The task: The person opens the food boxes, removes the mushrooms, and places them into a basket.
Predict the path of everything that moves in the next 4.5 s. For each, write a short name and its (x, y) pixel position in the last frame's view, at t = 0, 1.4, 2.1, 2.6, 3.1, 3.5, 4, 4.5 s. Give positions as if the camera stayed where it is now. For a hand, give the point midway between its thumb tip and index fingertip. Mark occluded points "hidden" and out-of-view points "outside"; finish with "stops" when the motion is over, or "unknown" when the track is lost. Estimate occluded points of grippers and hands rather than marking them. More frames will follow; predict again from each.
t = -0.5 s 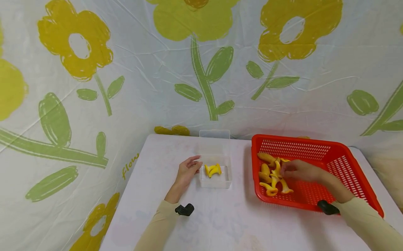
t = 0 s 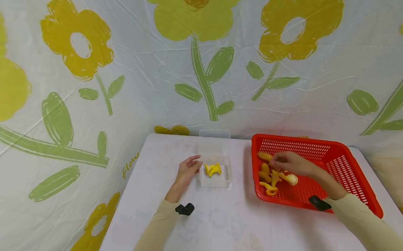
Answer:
right hand: (277, 166) (237, 157) (222, 163) (216, 168) (218, 172) (220, 175) (220, 169) (224, 164)

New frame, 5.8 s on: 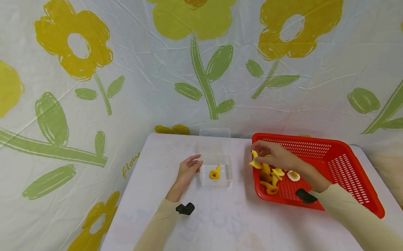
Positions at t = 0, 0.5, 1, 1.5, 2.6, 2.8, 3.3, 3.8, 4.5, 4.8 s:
yellow mushroom with pale flared cap: (255, 160) (271, 166) (283, 177) (287, 189) (283, 193) stops
right hand: (259, 157) (275, 162) (288, 173) (291, 183) (273, 165) (267, 163) (251, 161) (237, 161) (223, 167) (220, 171)

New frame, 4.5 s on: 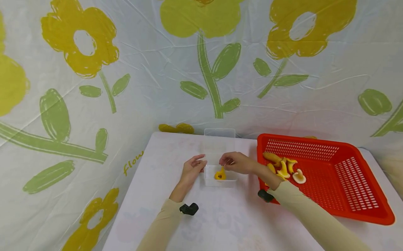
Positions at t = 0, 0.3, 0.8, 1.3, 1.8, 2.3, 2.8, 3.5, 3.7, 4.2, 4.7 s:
yellow mushroom with dark-centered cap: (220, 175) (220, 175) (219, 175) (219, 175) (220, 175) (222, 173) (228, 167) (247, 163) (255, 163) (273, 163) (285, 170)
right hand: (228, 167) (225, 171) (223, 176) (222, 177) (224, 174) (226, 171) (235, 164) (255, 162) (263, 161) (281, 162) (294, 168)

